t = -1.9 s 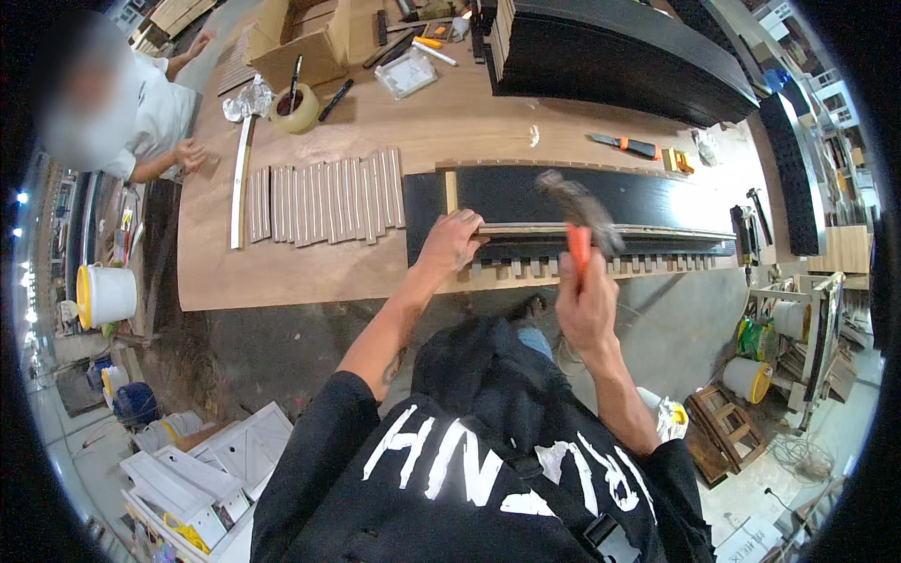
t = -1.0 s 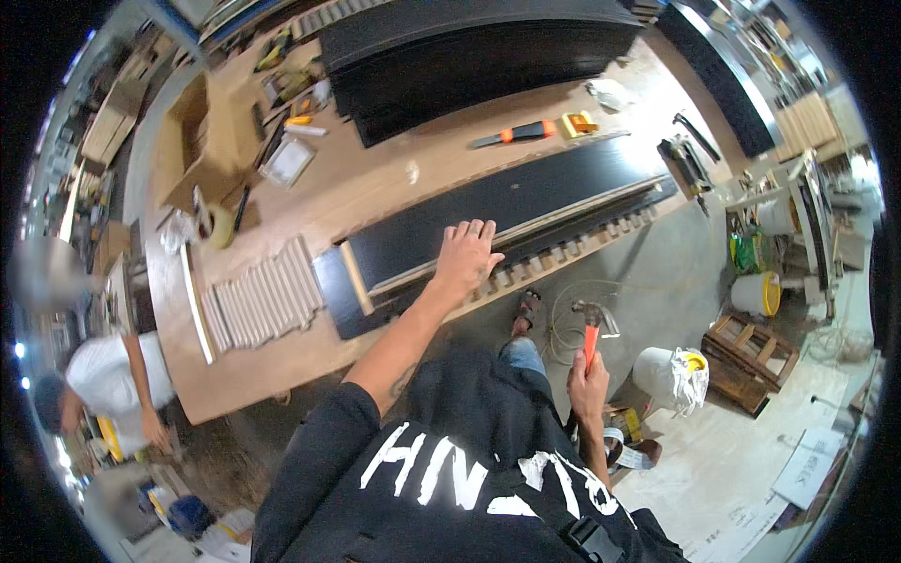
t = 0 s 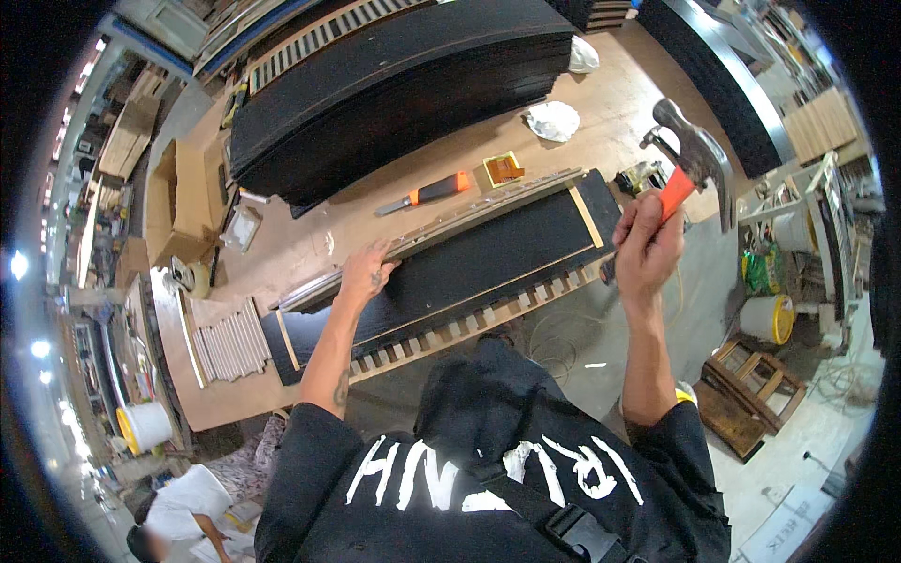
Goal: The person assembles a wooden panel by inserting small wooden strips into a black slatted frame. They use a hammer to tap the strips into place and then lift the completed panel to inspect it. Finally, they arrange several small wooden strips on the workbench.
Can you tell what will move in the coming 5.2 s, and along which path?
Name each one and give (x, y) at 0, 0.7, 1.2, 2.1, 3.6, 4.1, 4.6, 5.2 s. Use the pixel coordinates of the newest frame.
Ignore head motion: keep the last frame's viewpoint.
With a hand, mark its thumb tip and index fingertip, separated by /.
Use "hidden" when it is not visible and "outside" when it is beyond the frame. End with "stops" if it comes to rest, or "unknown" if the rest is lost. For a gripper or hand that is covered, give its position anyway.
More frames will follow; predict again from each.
orange-handled claw hammer: (679, 183) (511, 209) (439, 236) (295, 295) (379, 275) (306, 236) (304, 245) (304, 245)
long grey straight bar: (434, 231) (426, 243) (415, 251) (405, 249) (406, 249) (418, 235) (411, 224) (404, 168)
left hand: (390, 265)/(389, 243) (395, 267)/(389, 243) (380, 271)/(377, 254) (291, 310)/(287, 299) (289, 312)/(286, 300) (342, 288)/(332, 272) (332, 266)/(327, 247) (328, 268)/(306, 264)
right hand: (639, 197)/(637, 208) (509, 231)/(525, 241) (414, 265)/(435, 272) (280, 329)/(293, 318) (374, 291)/(394, 290) (313, 234)/(317, 218) (529, 337)/(531, 331) (596, 253)/(603, 238)

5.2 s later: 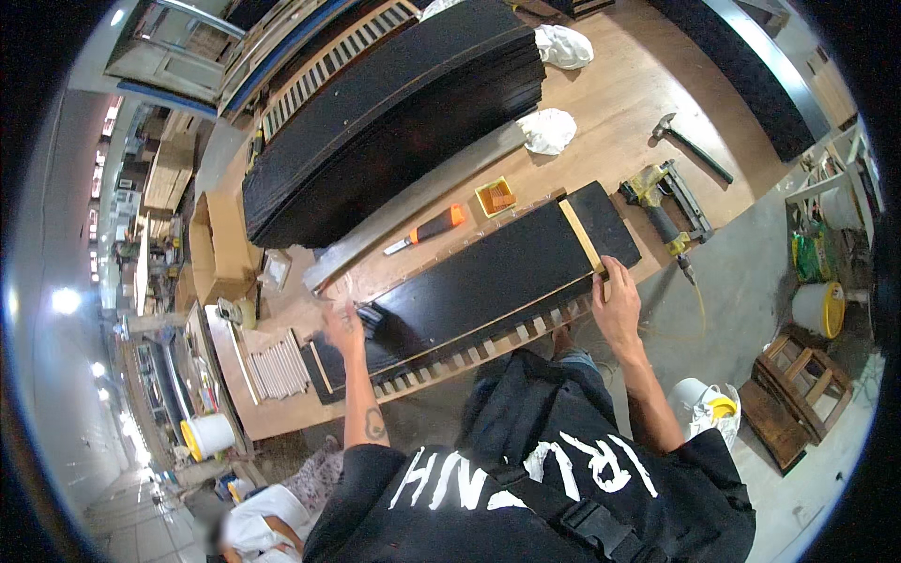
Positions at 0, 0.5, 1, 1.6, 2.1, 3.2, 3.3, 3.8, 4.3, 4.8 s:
black slatted wooden panel: (462, 293) (462, 293) (448, 295) (447, 289) (443, 284) (614, 258) (714, 224) (852, 199) (808, 124) (777, 69)
left hand: (351, 304)/(333, 301) (465, 349)/(446, 313) (455, 348)/(450, 307) (475, 337)/(465, 297) (413, 312)/(414, 295) (562, 355)/(553, 329) (733, 322)/(716, 293) unknown
right hand: (599, 276)/(605, 259) (524, 348)/(514, 328) (479, 379)/(452, 361) (479, 376)/(459, 355) (472, 378)/(449, 358) (678, 366)/(681, 339) (713, 374)/(709, 349) (829, 389)/(829, 363) (862, 277)/(858, 260) (854, 199)/(849, 191)

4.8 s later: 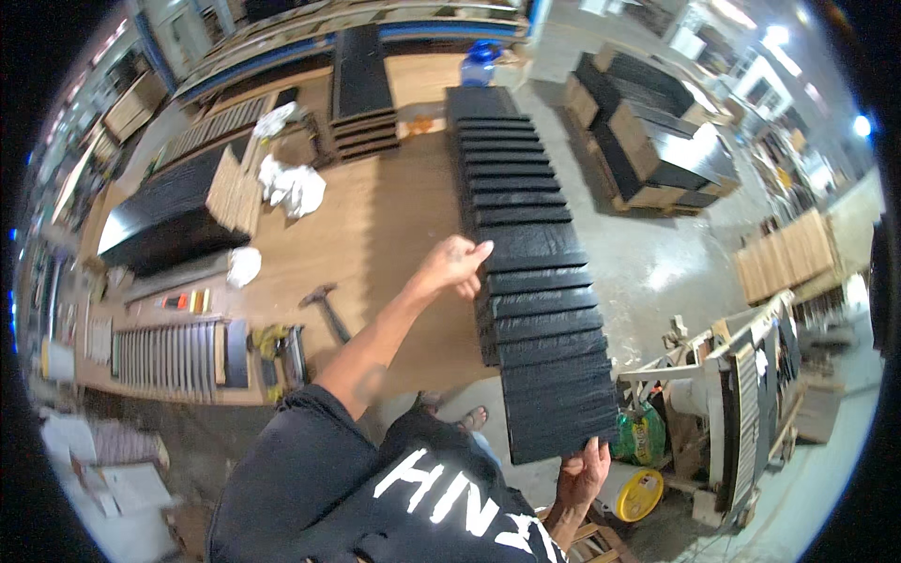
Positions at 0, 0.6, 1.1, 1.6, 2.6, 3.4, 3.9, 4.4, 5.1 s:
black slatted wooden panel: (532, 251) (514, 217) (531, 228) (531, 228) (532, 248) (539, 251) (532, 242) (542, 254) (520, 261)
black-handled claw hammer: (329, 312) (329, 312) (329, 312) (383, 321) (585, 408) (597, 397) (611, 404) (648, 421) (606, 414)
left hand: (491, 248)/(480, 276) (260, 312)/(265, 311) (333, 318)/(318, 331) (375, 318)/(377, 326) (570, 331)/(552, 287) (510, 433)/(475, 414) (520, 435)/(495, 412) (521, 439)/(499, 414) (507, 426)/(475, 410)
right hand: (592, 443)/(594, 428) (617, 409)/(602, 407) (654, 457)/(665, 442) (358, 355)/(387, 325) (586, 406)/(588, 385) (588, 408)/(590, 387) (599, 409)/(598, 390) (649, 417)/(641, 411) (617, 408)/(614, 421)

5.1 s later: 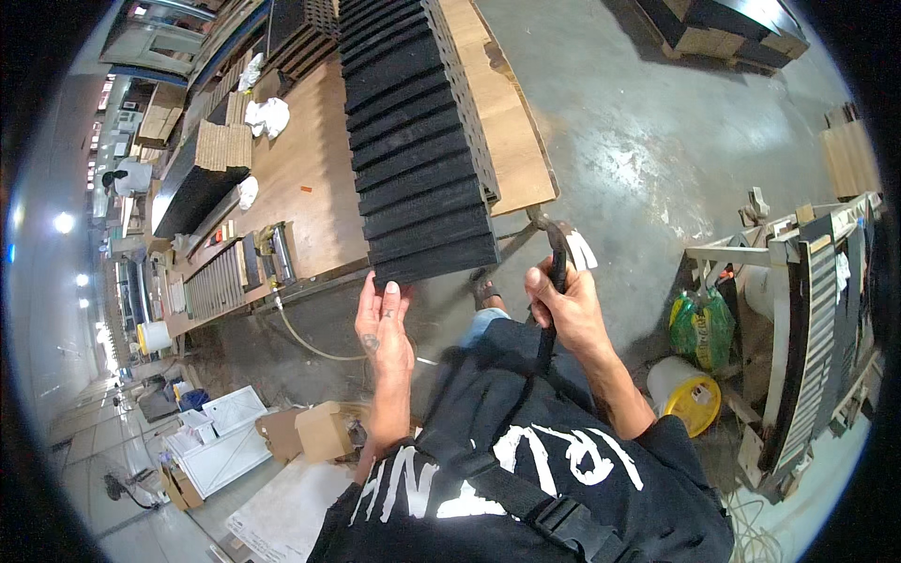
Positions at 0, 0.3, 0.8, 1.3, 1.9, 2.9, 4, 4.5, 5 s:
black slatted wooden panel: (404, 106) (403, 98) (389, 88) (389, 91) (385, 94) (383, 96) (385, 83) stops
black-handled claw hammer: (555, 281) (530, 275) (529, 280) (589, 287) (566, 280) (548, 268) (512, 257) (540, 243) (554, 234)
left hand: (390, 286)/(373, 270) (395, 284)/(375, 267) (400, 278)/(379, 264) (397, 280)/(379, 266) (401, 279)/(383, 266) (378, 272)/(368, 259) (389, 247)/(372, 234) (385, 254)/(374, 244) (383, 253)/(370, 241)
right hand: (528, 271)/(535, 292) (504, 264)/(505, 240) (497, 262)/(505, 251) (567, 275)/(568, 277) (561, 258)/(548, 255) (533, 247)/(524, 239) (484, 239)/(493, 251) (533, 218)/(526, 207) (537, 214)/(529, 208)

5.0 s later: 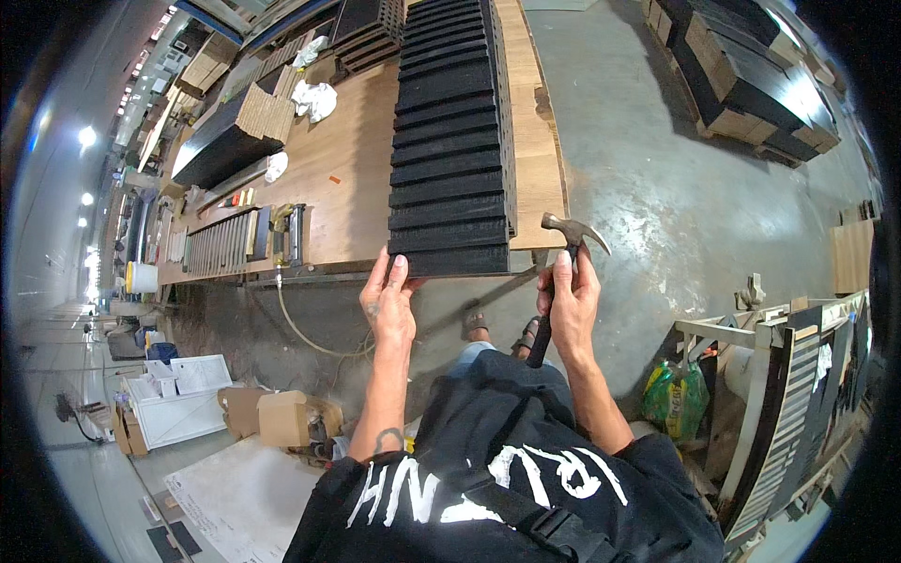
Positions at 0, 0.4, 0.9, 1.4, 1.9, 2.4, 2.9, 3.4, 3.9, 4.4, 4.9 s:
black-handled claw hammer: (560, 276) (537, 283) (540, 262) (542, 259) (522, 234) (535, 235) (546, 236) (536, 201) (533, 201) (544, 176) (528, 192)
left hand: (400, 258)/(389, 245) (395, 258)/(384, 243) (399, 233)/(387, 216) (401, 241)/(387, 225) (398, 215)/(389, 199) (395, 225)/(384, 214) (390, 208)/(382, 200) (395, 198)/(387, 189) (391, 196)/(388, 188) (397, 178)/(391, 167) (397, 177)/(392, 166)
right hand: (550, 255)/(543, 248) (533, 257)/(527, 262) (535, 238)/(531, 242) (534, 240)/(530, 237) (501, 219)/(505, 211) (527, 215)/(524, 224) (537, 234)/(527, 241) (543, 200)/(520, 215) (537, 199)/(516, 217) (550, 168)/(526, 187) (530, 189)/(507, 205)

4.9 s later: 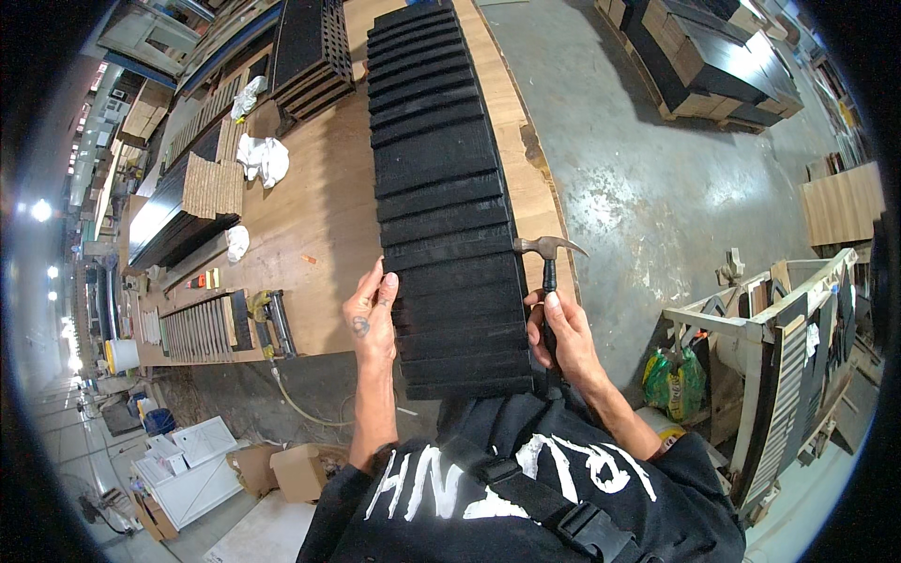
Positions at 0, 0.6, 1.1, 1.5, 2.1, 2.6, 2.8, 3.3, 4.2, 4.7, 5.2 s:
black-handled claw hammer: (550, 290) (562, 256) (555, 252) (557, 227) (555, 215) (539, 207) (540, 207) (452, 155) (320, 193) (335, 127) (559, 211)
left hand: (394, 276)/(382, 257) (391, 249)/(378, 235) (388, 246)/(377, 232) (384, 224)/(376, 215) (376, 210)/(374, 199) (381, 204)/(376, 192) (386, 202)/(378, 191) (403, 207)/(388, 192) (411, 197)/(399, 209) (414, 198)/(393, 181) (399, 209)/(383, 190)
right hand: (555, 291)/(527, 304) (572, 246)/(540, 262) (559, 243)/(533, 262) (564, 214)/(537, 233) (557, 197)/(531, 221) (545, 189)/(521, 213) (545, 188)/(520, 212) (456, 178)/(467, 165) (331, 175)/(331, 170) (346, 136)/(350, 125) (554, 208)/(552, 224)

